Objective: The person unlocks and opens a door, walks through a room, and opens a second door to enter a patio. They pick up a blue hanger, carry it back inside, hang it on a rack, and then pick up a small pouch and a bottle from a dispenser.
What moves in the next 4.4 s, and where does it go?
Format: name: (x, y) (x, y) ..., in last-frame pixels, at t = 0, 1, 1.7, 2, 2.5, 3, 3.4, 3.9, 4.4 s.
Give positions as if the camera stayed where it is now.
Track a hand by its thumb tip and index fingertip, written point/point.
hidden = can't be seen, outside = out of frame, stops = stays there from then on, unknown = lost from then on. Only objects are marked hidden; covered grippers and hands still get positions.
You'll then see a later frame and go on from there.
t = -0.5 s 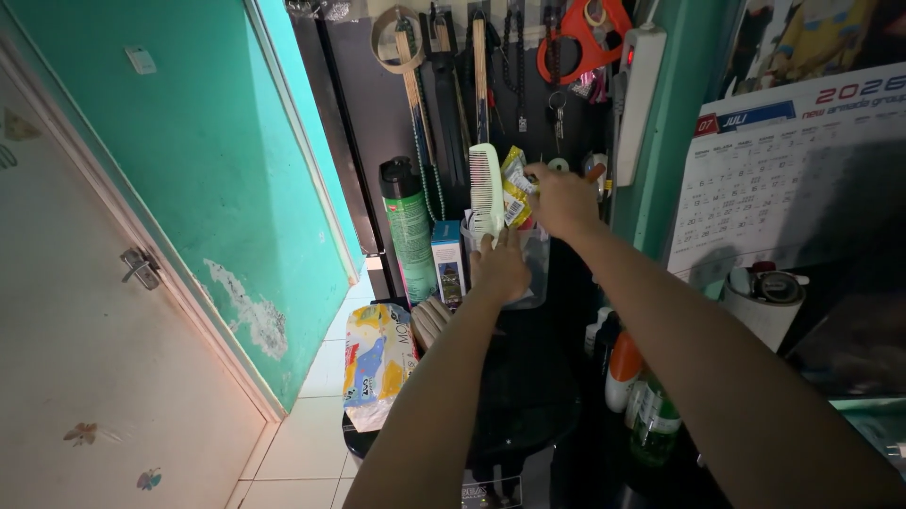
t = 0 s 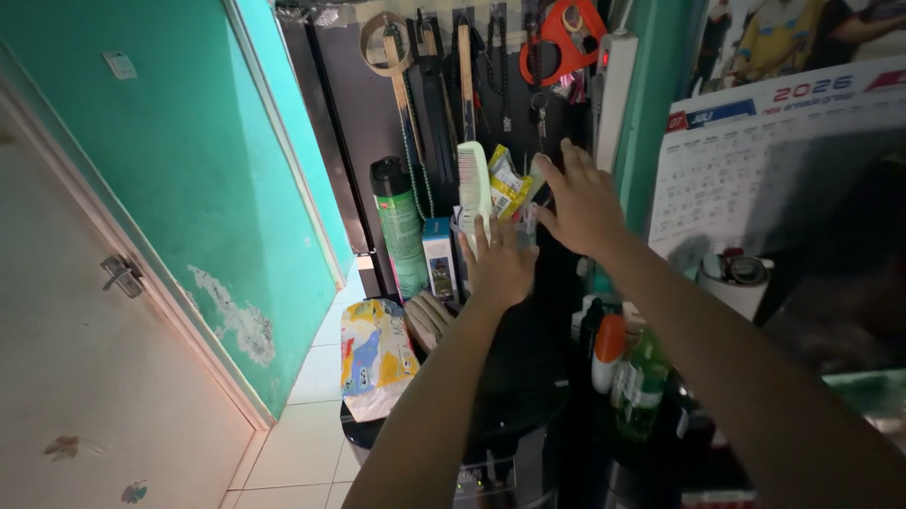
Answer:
small red bottle with green cap: hidden (721, 414) (721, 414) (721, 414) (721, 414) (721, 414) (721, 414) (737, 424) (728, 432)
green plastic bottle: (641, 385) (641, 385) (641, 385) (641, 385) (641, 385) (641, 385) (656, 359) (654, 368) (636, 366)
left hand: (533, 249)/(505, 218) (670, 370)/(628, 293) (730, 403)/(673, 334) (700, 405)/(617, 337) (721, 421)/(621, 334) (712, 418)/(618, 330) (709, 421)/(618, 339) (709, 440)/(627, 368) (694, 428)/(647, 401)
right hand: (537, 211)/(541, 158) (690, 320)/(705, 263) (733, 374)/(747, 315) (700, 331)/(710, 291) (691, 325)/(700, 298) (685, 324)/(694, 295) (719, 382)/(718, 354) (728, 416)/(721, 380) (718, 423)/(713, 382)

